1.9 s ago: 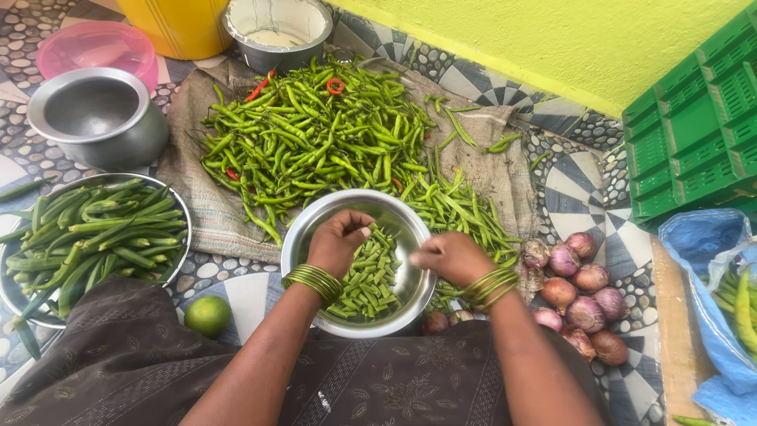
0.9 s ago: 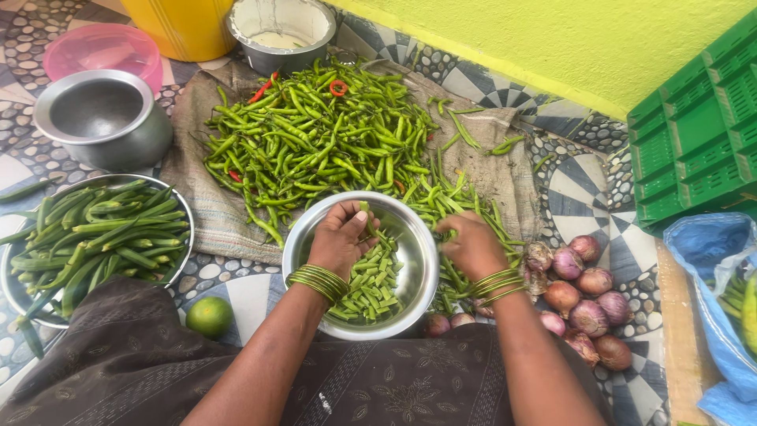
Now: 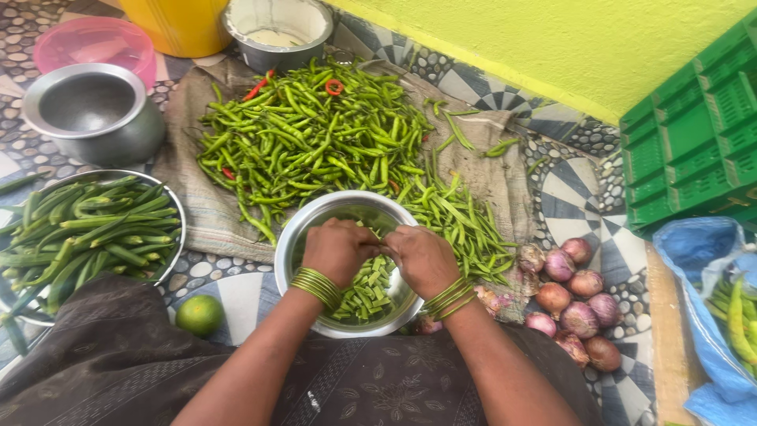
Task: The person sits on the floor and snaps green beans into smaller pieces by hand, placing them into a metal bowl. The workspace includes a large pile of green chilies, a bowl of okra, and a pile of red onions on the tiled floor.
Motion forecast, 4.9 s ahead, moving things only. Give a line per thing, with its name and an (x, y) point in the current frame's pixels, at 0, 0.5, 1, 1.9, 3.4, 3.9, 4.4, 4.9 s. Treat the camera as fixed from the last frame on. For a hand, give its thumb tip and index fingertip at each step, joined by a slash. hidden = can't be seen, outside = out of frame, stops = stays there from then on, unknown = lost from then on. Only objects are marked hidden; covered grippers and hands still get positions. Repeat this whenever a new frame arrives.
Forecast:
green bean: (381, 245) (354, 217) (376, 242) (379, 223) hidden hidden hidden hidden
green bean: hidden hidden hidden hidden (463, 207) (397, 234) (403, 222) (317, 202)
left hand: (377, 251)/(373, 244) (350, 212)/(350, 211) (373, 224)/(373, 221) (372, 227)/(377, 226) (362, 258)/(352, 239) (403, 240)/(406, 221) (393, 219)/(399, 220) (290, 168)/(300, 170)
right hand: (387, 247)/(389, 246) (408, 260)/(410, 260) (373, 254)/(376, 243) (419, 215)/(407, 218) (476, 220)/(478, 216) (402, 235)/(412, 237) (422, 217)/(415, 228) (442, 288)/(433, 273)

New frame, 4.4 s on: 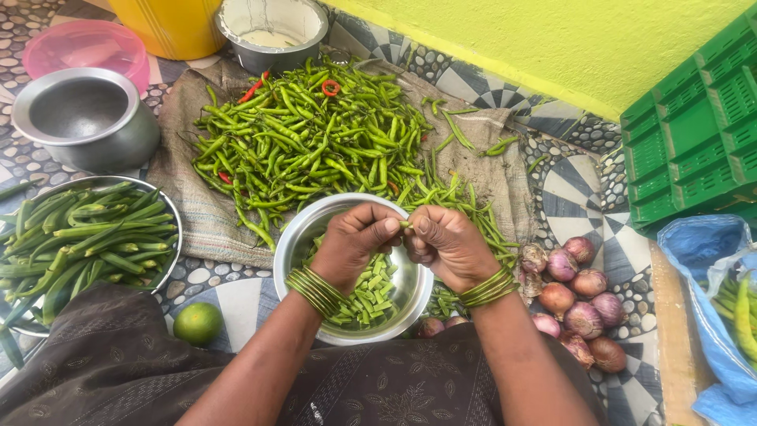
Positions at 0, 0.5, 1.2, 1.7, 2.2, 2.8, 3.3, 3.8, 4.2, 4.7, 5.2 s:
green bean: (403, 225) (315, 206) (385, 239) (365, 248) (359, 226) (391, 230) (379, 231) (383, 231) (382, 225) (354, 199) (379, 242)
left hand: (393, 223)/(399, 223) (286, 172)/(296, 173) (381, 248)/(381, 239) (372, 213)/(373, 214) (340, 194)/(334, 192) (371, 234)/(375, 235) (360, 234)/(360, 236) (368, 236)/(365, 228) (380, 228)/(379, 223) (352, 210)/(353, 194) (373, 253)/(371, 247)
right hand: (422, 221)/(416, 232) (443, 290)/(433, 275) (393, 246)/(396, 244) (384, 220)/(389, 226) (407, 262)/(417, 263) (412, 226)/(403, 235) (414, 227)/(404, 228) (400, 227)/(397, 232) (393, 226)/(392, 230) (445, 260)/(443, 250) (385, 256)/(388, 249)

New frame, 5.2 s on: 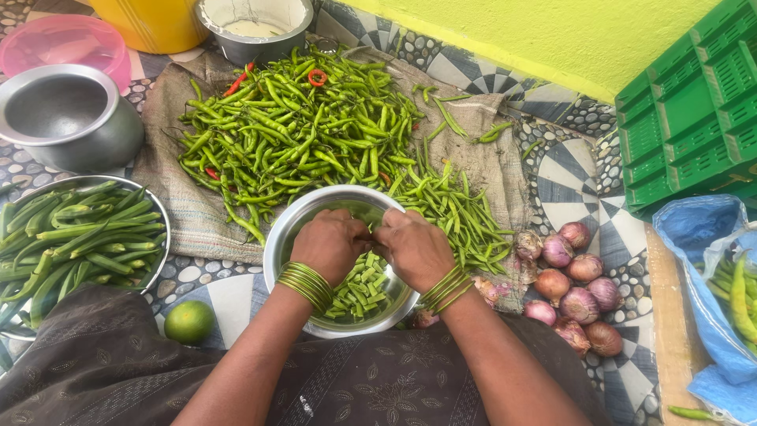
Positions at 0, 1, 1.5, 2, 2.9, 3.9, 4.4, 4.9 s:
steel bowl of snapped bean pieces: (343, 260) (343, 260) (343, 260) (343, 260) (343, 260) (343, 260) (343, 260) (323, 256)
green bean: (370, 234) (383, 227) (386, 224) (364, 213) (387, 219) (388, 222) (376, 203) hidden
left hand: (364, 246)/(362, 240) (378, 232)/(376, 224) (384, 223)/(383, 216) (357, 206)/(357, 204) (378, 217)/(380, 218) (385, 229)/(383, 219) (376, 209)/(375, 202) (390, 313)/(375, 276)
right hand: (377, 249)/(380, 241) (400, 225)/(391, 221) (396, 236)/(397, 240) (426, 242)/(433, 226) (420, 200)/(411, 210) (394, 223)/(392, 227) (439, 278)/(435, 265) (465, 217)/(465, 214)

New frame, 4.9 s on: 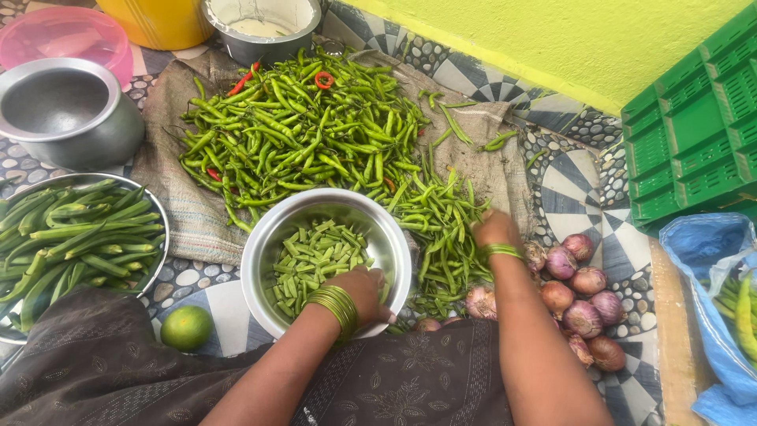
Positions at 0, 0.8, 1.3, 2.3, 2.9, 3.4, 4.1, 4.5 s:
green bean: hidden (384, 228) (378, 231) (355, 227) (350, 231) (381, 236) (372, 207) (385, 227)
left hand: (393, 324)/(378, 285) (366, 236)/(367, 226) (370, 237)/(367, 231) (350, 210)/(351, 211) (330, 201)/(322, 194) (365, 236)/(371, 236) (368, 212)/(368, 206) (374, 227)/(368, 222)
right hand: (470, 227)/(470, 224) (403, 233)/(398, 224) (383, 236)/(385, 228) (372, 241)/(374, 241) (374, 256)/(375, 251) (386, 240)/(384, 237) (395, 238)/(398, 242) (393, 239)/(392, 216)

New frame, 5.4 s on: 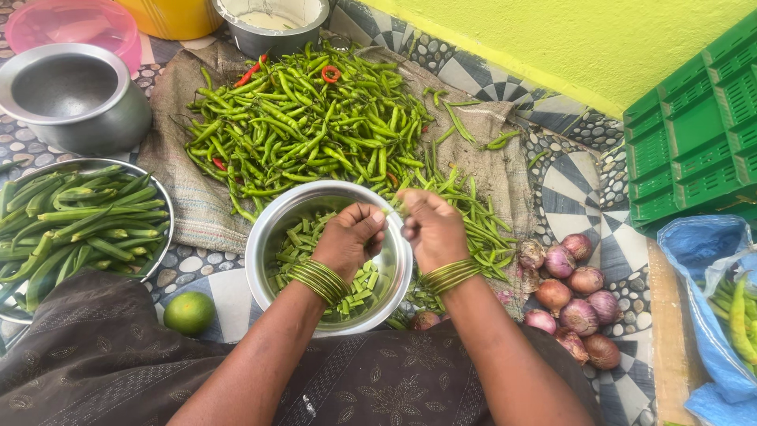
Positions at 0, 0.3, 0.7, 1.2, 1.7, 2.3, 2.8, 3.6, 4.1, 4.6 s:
green bean: (395, 211) (425, 218) (381, 217) (334, 203) (368, 218) (380, 220) (424, 218) (354, 197) hidden hidden
left hand: (381, 214)/(381, 221) (379, 219)/(379, 220) (376, 215)/(378, 216) (328, 184)/(328, 182) (359, 211)/(363, 203) (375, 224)/(371, 218) (374, 217)/(375, 213) (349, 193)/(349, 186) (314, 187)/(307, 184) (321, 208)/(314, 212)
right hand: (415, 196)/(407, 194) (438, 200)/(426, 197) (384, 222)/(384, 222) (437, 262)/(433, 248) (380, 232)/(382, 228) (383, 226)/(388, 222) (431, 203)/(424, 199) (378, 236)/(380, 236) (405, 261)/(399, 252) (429, 228)/(431, 207)

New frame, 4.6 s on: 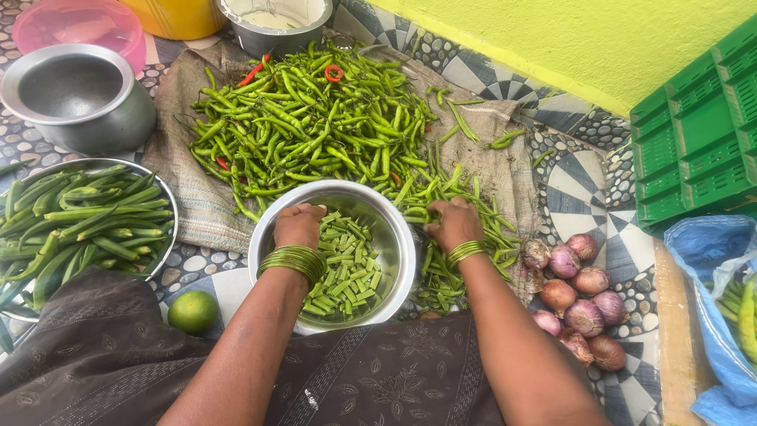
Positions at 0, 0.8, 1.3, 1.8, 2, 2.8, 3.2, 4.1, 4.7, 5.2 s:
green bean: hidden hidden hidden (493, 164) (471, 163) (380, 201) (374, 211) (382, 220) (386, 207) (381, 213)
left hand: (323, 207)/(315, 212) (324, 206)/(319, 211) (325, 209)/(318, 212) (333, 209)/(325, 206) (358, 210)/(362, 197) (371, 219)/(373, 209) (371, 217)/(371, 204) (372, 229)/(370, 221) (377, 211)/(377, 208) (378, 221)/(377, 213)
right hand: (430, 228)/(433, 207) (449, 228)/(448, 201) (460, 216)/(466, 206) (489, 182)/(491, 183) (468, 179)/(469, 178) (380, 202)/(387, 178) (383, 209)/(392, 206) (388, 234)/(383, 215) (398, 197)/(394, 198) (390, 214)/(386, 211)

